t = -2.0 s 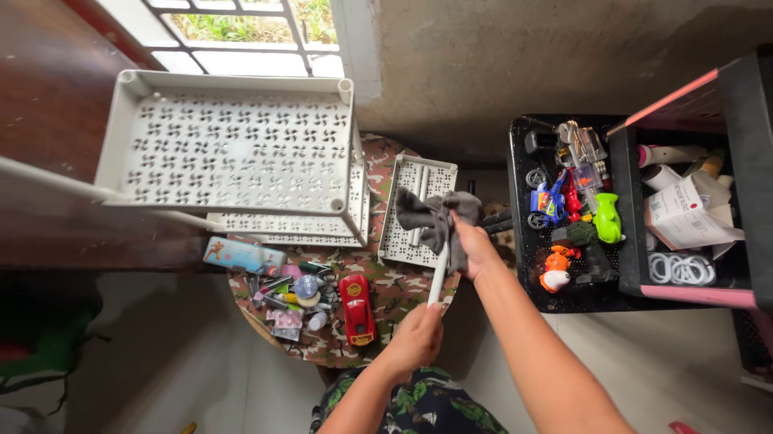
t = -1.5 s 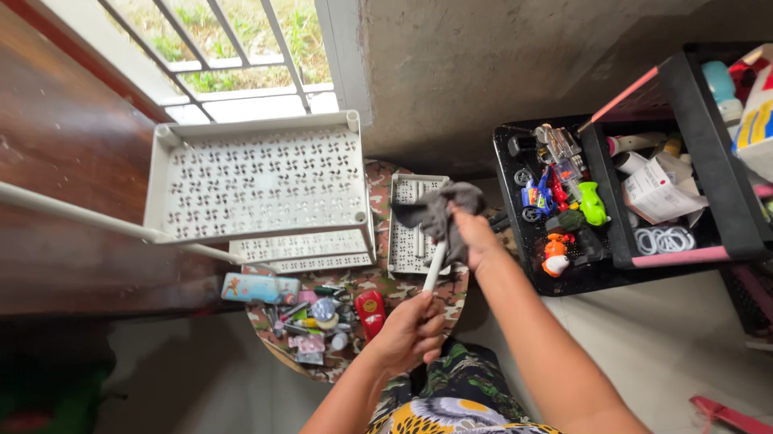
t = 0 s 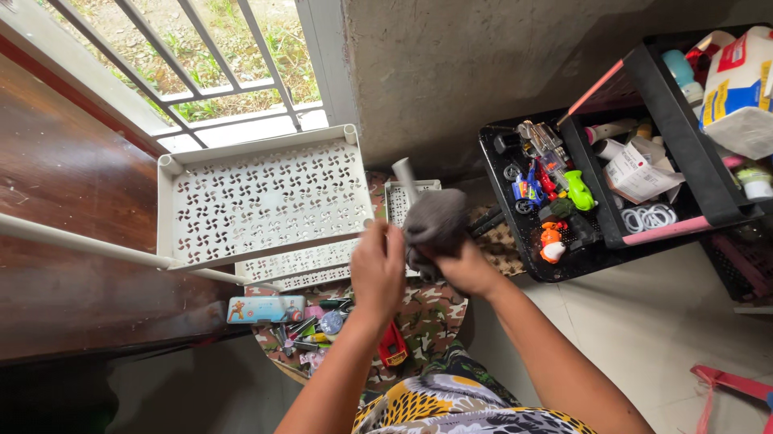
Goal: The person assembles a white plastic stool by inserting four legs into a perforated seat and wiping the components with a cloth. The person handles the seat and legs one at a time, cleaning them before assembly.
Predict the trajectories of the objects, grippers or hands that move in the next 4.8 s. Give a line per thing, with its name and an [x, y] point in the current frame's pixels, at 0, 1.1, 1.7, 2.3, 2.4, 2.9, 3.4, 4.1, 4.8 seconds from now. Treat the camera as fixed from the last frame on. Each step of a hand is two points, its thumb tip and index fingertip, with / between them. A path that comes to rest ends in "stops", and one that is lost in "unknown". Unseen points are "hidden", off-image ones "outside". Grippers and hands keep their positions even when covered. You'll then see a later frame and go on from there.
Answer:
dark gray cloth: [435, 224] [401, 263] [389, 264] [426, 222] [429, 213] [427, 202] [424, 196] [413, 207] [387, 217]
white plastic tube leg: [413, 203] [306, 214] [378, 179] [387, 175] [387, 175] [376, 185] [320, 226] [271, 236] [205, 226]
white perforated plastic rack: [268, 200] [268, 200] [268, 200] [268, 200] [276, 201] [278, 188] [299, 169] [298, 171] [288, 167]
left hand: [401, 232]/[401, 235] [281, 201]/[291, 204] [379, 177]/[374, 173] [338, 240]/[311, 253] [345, 235]/[317, 246] [334, 231]/[305, 223] [297, 230]/[288, 204] [316, 283]/[311, 280] [311, 240]/[312, 233]
right hand: [421, 247]/[417, 232] [423, 280]/[416, 247] [412, 267]/[374, 223] [430, 224]/[433, 188] [433, 216]/[435, 184] [432, 206]/[437, 175] [425, 202]/[430, 172] [414, 212]/[420, 181] [389, 232]/[390, 195]

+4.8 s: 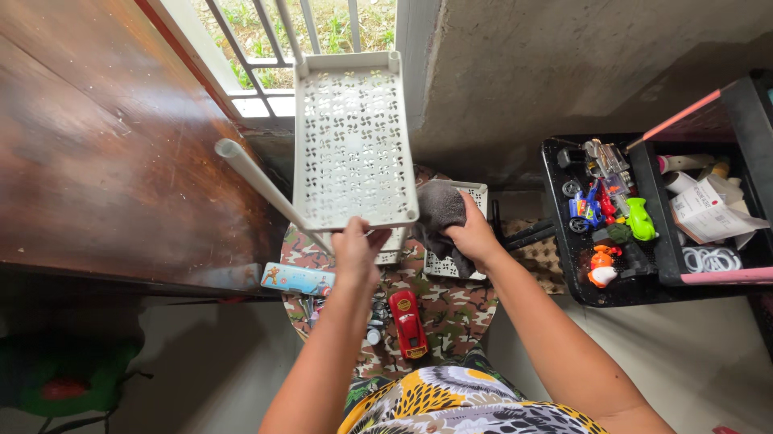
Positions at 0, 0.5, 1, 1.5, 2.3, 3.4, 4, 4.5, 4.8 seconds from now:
dark gray cloth: [441, 213] [436, 211] [425, 208] [394, 217] [407, 262] [487, 265] [486, 269] [499, 266] [493, 236]
white plastic tube leg: [263, 186] [217, 135] [219, 108] [203, 85] [172, 67] stops
white plastic tube leg: [494, 238] [494, 238] [494, 238] [494, 238] [494, 238] [494, 238] [445, 229] [512, 260] [493, 277]
white perforated plastic rack: [353, 143] [362, 154] [369, 160] [352, 159] [329, 177] stops
left hand: [363, 221]/[364, 215] [307, 217]/[316, 218] [295, 204]/[300, 202] [287, 225]/[269, 217] [273, 264]/[271, 265] [443, 266]/[439, 268] [446, 267]/[437, 266] [502, 304]/[500, 314] [483, 307]/[483, 323]
right hand: [440, 229]/[448, 192] [447, 203]/[450, 192] [431, 160]/[425, 164] [408, 181]/[397, 183] [411, 252]/[405, 251] [492, 264]/[496, 258] [491, 268]/[493, 259] [507, 257]/[506, 253] [512, 222]/[503, 226]

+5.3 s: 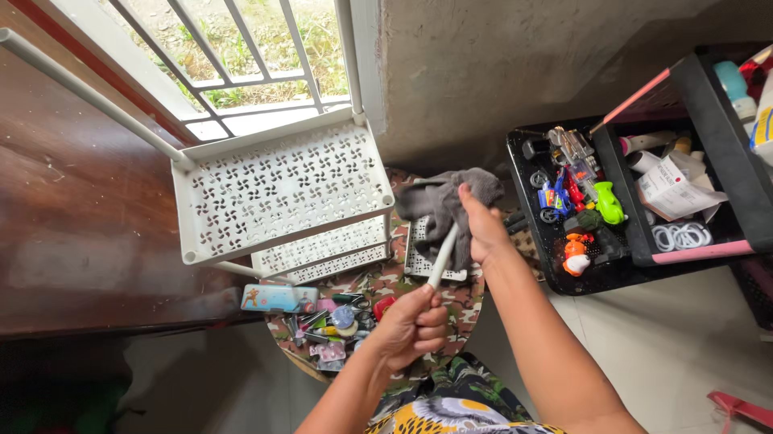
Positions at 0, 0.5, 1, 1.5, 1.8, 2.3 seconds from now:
dark gray cloth: [443, 206] [466, 206] [440, 241] [400, 260] [355, 280] [277, 276]
white plastic tube leg: [444, 254] [440, 250] [448, 204] [361, 224] [284, 240] [79, 287]
left hand: [429, 290]/[431, 308] [420, 294]/[403, 296] [420, 275]/[411, 274] [369, 221]/[375, 226] [263, 216]/[283, 225] [74, 277]/[83, 272]
right hand: [464, 183]/[454, 190] [469, 193]/[476, 203] [456, 227]/[435, 228] [388, 288]/[382, 265] [359, 305]/[350, 276] [321, 294]/[286, 260]

